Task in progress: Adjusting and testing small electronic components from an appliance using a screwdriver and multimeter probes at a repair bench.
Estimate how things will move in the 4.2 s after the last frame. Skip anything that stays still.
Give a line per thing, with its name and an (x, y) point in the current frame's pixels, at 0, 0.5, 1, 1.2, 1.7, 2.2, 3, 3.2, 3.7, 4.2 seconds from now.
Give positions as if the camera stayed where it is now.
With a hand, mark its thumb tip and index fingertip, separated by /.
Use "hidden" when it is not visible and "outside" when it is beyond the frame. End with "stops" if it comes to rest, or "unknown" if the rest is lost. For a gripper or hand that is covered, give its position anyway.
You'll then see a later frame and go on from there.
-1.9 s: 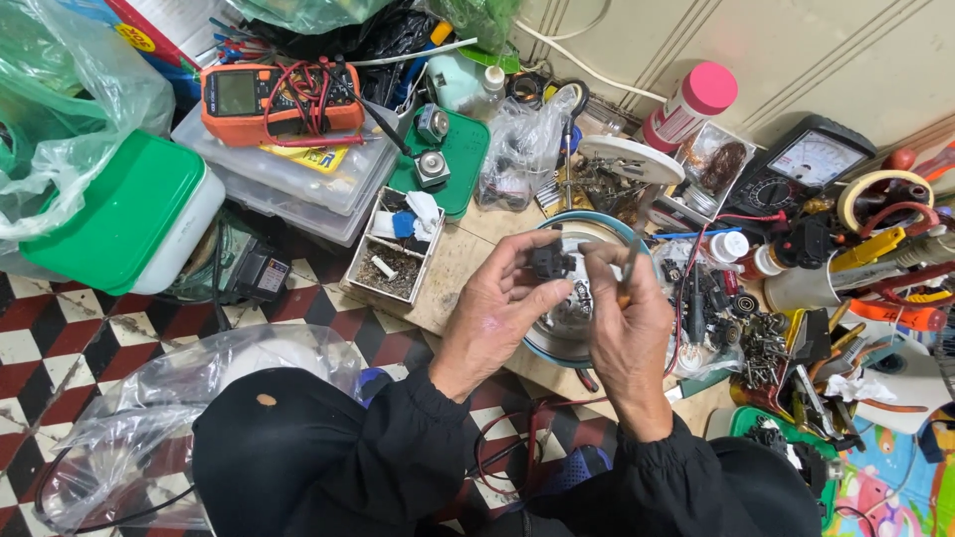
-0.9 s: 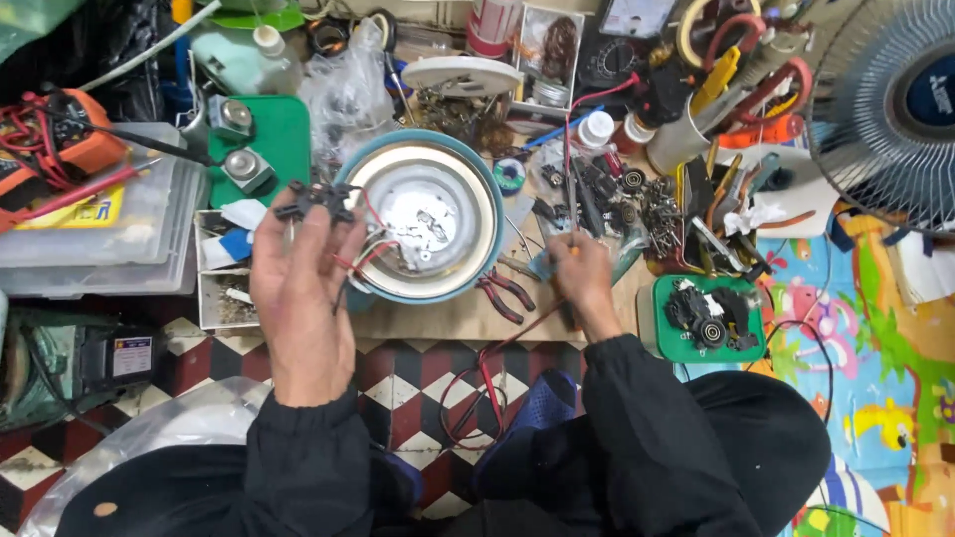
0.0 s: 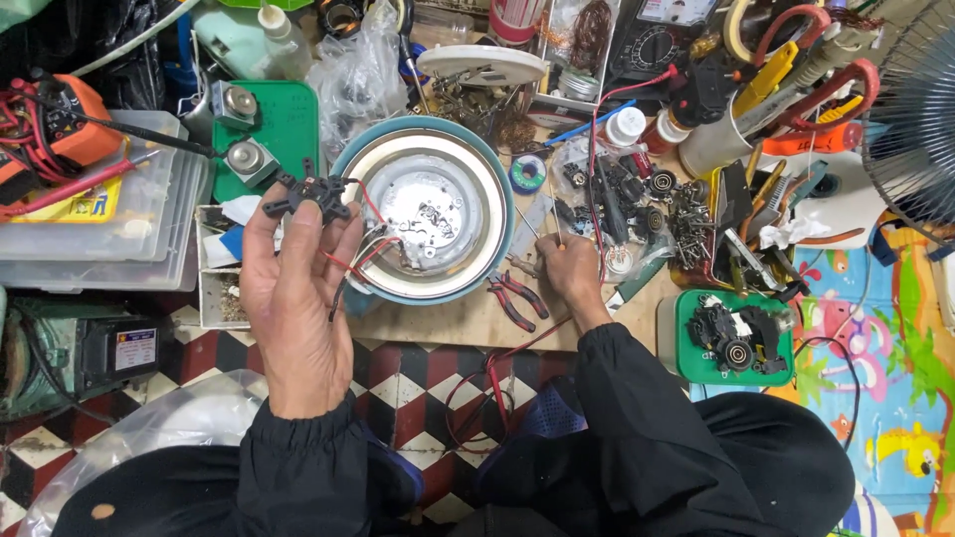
black plastic kettle switch connector: (312, 194) (315, 217) (347, 243) (355, 244) (357, 250) (348, 243) stops
orange-handled knife: (561, 242) (605, 220) (532, 257) (476, 267) (450, 247) (432, 237) (436, 238) (437, 241) (436, 251) (435, 252)
left hand: (303, 210)/(286, 188) (316, 219)/(288, 192) (350, 264)/(337, 216) (355, 268)/(350, 218) (338, 268)/(334, 210) (322, 268)/(314, 209) (312, 259)/(307, 206) (312, 257)/(310, 210) (320, 258)/(319, 215) (327, 263)/(323, 218)
right hand: (543, 239)/(537, 256) (574, 219)/(575, 221) (472, 253)/(468, 250) (425, 268)/(415, 256) (397, 252)/(396, 238) (389, 244)/(385, 240) (379, 241)/(374, 239) (388, 254)/(387, 243) (387, 253)/(380, 241) (388, 253)/(379, 238)

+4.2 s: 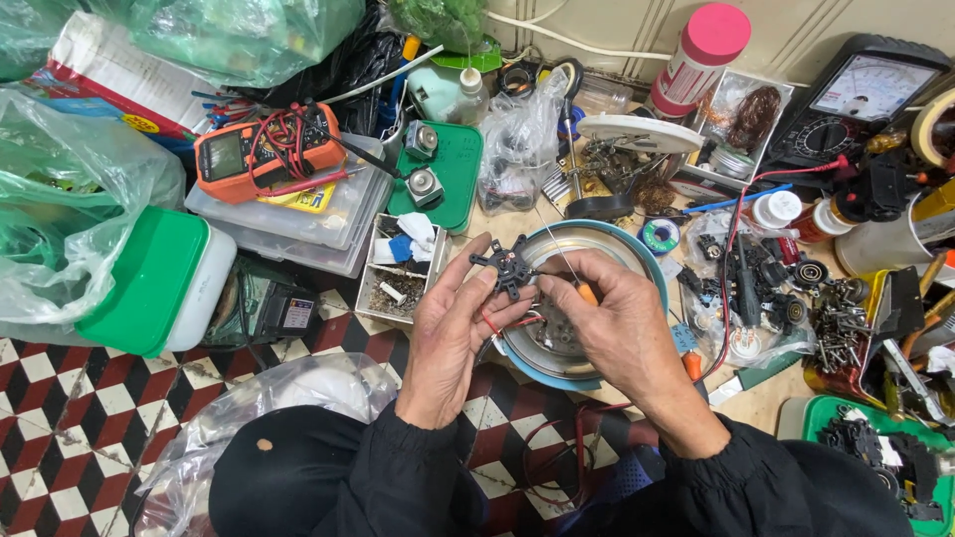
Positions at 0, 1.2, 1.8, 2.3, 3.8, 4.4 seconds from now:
black plastic kettle switch connector: (507, 268) (508, 271) (511, 276) (512, 274) (502, 284) (491, 287)
orange-handled knife: (583, 288) (581, 289) (586, 294) (588, 292) (583, 303) (571, 307)
left hand: (489, 277)/(487, 240) (488, 281)/(485, 246) (493, 289)/(486, 242) (496, 290)/(489, 244) (483, 302)/(490, 256) (473, 305)/(481, 253)
right hand: (542, 280)/(536, 266) (543, 284)/(540, 275) (544, 288)/(538, 274) (543, 288)/(541, 270) (538, 302)/(531, 287) (528, 307)/(518, 292)

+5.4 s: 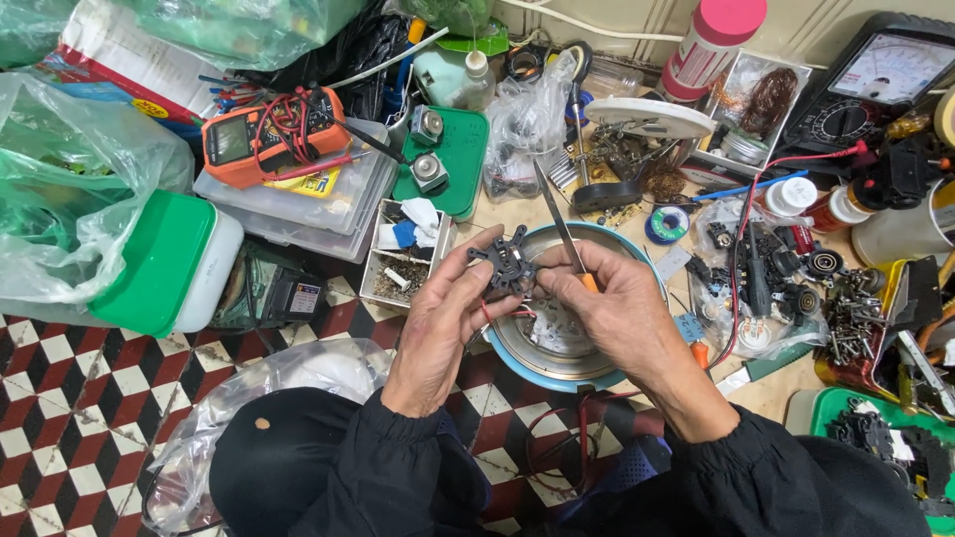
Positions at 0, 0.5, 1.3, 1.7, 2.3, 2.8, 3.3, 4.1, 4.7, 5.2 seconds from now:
black plastic kettle switch connector: (506, 265) (508, 263) (509, 259) (512, 260) (522, 259) (526, 259) (525, 256) (514, 252) (518, 253) (527, 256)
orange-handled knife: (585, 277) (586, 278) (580, 279) (585, 280) (594, 278) (597, 274) (597, 273) (629, 256) (690, 346) (727, 400)
left hand: (486, 265)/(498, 226) (487, 263)/(496, 239) (489, 262)/(490, 234) (496, 264)/(493, 235) (511, 271)/(503, 232) (505, 270)/(503, 231) (509, 268)/(502, 231) (494, 261)/(492, 227) (499, 256)/(498, 221) (513, 255)/(507, 212)
right hand: (537, 277)/(529, 262) (542, 286)/(538, 264) (531, 272)/(527, 241) (533, 272)/(532, 243) (536, 271)/(529, 251) (553, 273)/(542, 258) (549, 272)/(539, 258) (581, 240)/(577, 229) (868, 204)/(882, 166) (724, 407)/(734, 389)

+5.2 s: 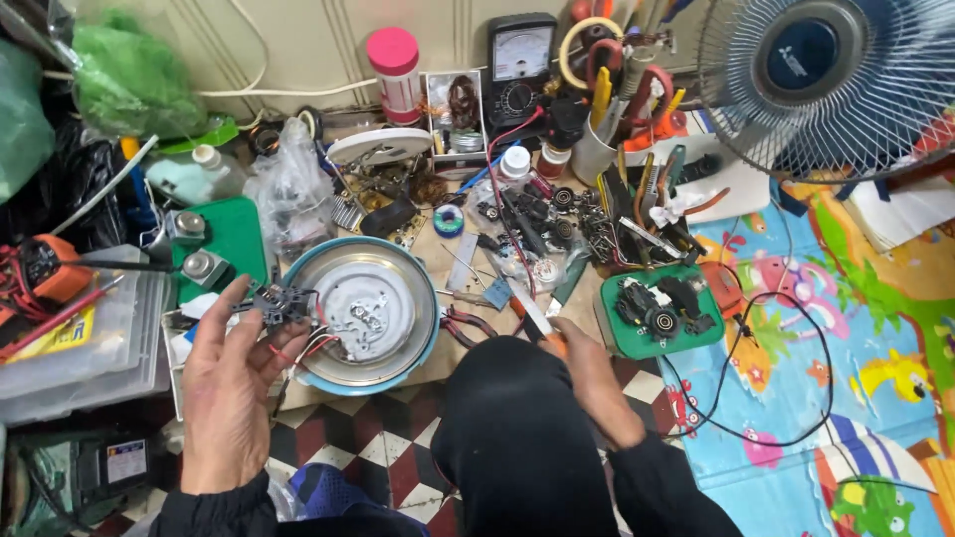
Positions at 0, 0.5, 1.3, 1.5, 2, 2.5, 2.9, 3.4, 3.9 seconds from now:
black plastic kettle switch connector: (279, 304) (283, 323) (251, 384) (256, 364) (310, 275) (318, 275) (316, 290) (313, 311) (267, 310)
light blue electric kettle: (360, 315) (361, 322) (348, 377) (350, 375) (370, 306) (373, 310) (381, 294) (384, 318) (353, 331)
orange-handled knife: (549, 334) (556, 285) stops
red multimeter probe: (477, 429) (477, 429) (463, 412) (468, 406) (500, 395) (646, 391) (654, 370) (502, 253) (459, 237)
black multimeter probe: hidden hidden hidden hidden (487, 419) (622, 322) (686, 318) (523, 194) (446, 184)
left hand: (254, 310)/(246, 277) (268, 313)/(255, 286) (264, 351)/(253, 328) (266, 319)/(264, 313) (302, 263)/(273, 242) (306, 254)/(286, 241) (293, 259)/(292, 270) (290, 276)/(278, 272) (225, 303)/(229, 285)
right hand: (540, 341)/(546, 323) (554, 293)/(570, 264) (476, 422)/(477, 417) (465, 432)/(469, 428) (501, 425)/(503, 413) (623, 377)/(616, 360) (655, 363)/(684, 379) (486, 244)/(497, 236) (423, 230)/(432, 222)

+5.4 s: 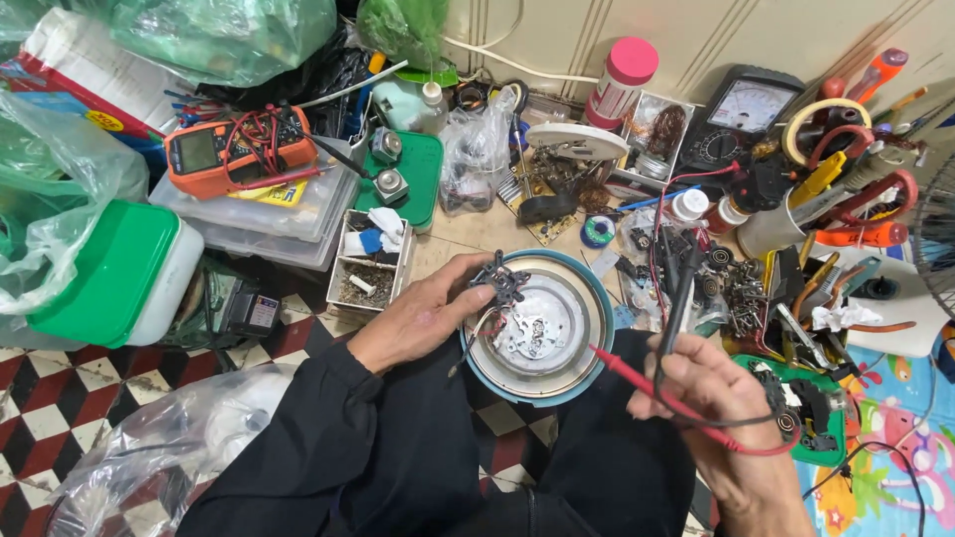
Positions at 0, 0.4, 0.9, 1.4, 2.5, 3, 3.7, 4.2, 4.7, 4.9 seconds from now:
black plastic kettle switch connector: (501, 280) (509, 276) (520, 298) (531, 296) (541, 300) (523, 300) (515, 304) stops
light blue electric kettle: (537, 327) (542, 327) (533, 356) stops
red multimeter probe: (657, 392) (563, 423) (551, 455) (553, 497) (626, 355) (658, 344) (602, 325) (597, 333) stops
black multimeter probe: (676, 310) (561, 331) (558, 360) (532, 405) (507, 317) (464, 321) (453, 331) (445, 335) (442, 342) (440, 343)
left hand: (488, 289)/(497, 258) (487, 307)/(501, 255) (483, 309)/(515, 274) (512, 423)/(556, 393) (530, 324)/(531, 298) (489, 324)/(488, 299) (484, 316)/(476, 310) (473, 322)/(474, 311) (467, 325)/(470, 314) (472, 333)/(469, 315)
right hand: (668, 364)/(648, 346) (565, 393)/(543, 380) (560, 425)/(539, 414) (551, 469)/(522, 449) (586, 357)/(600, 337) (634, 323)/(616, 308) (551, 306)/(555, 291) (559, 313)/(559, 298) (557, 321)/(558, 311) (556, 325)/(557, 311)

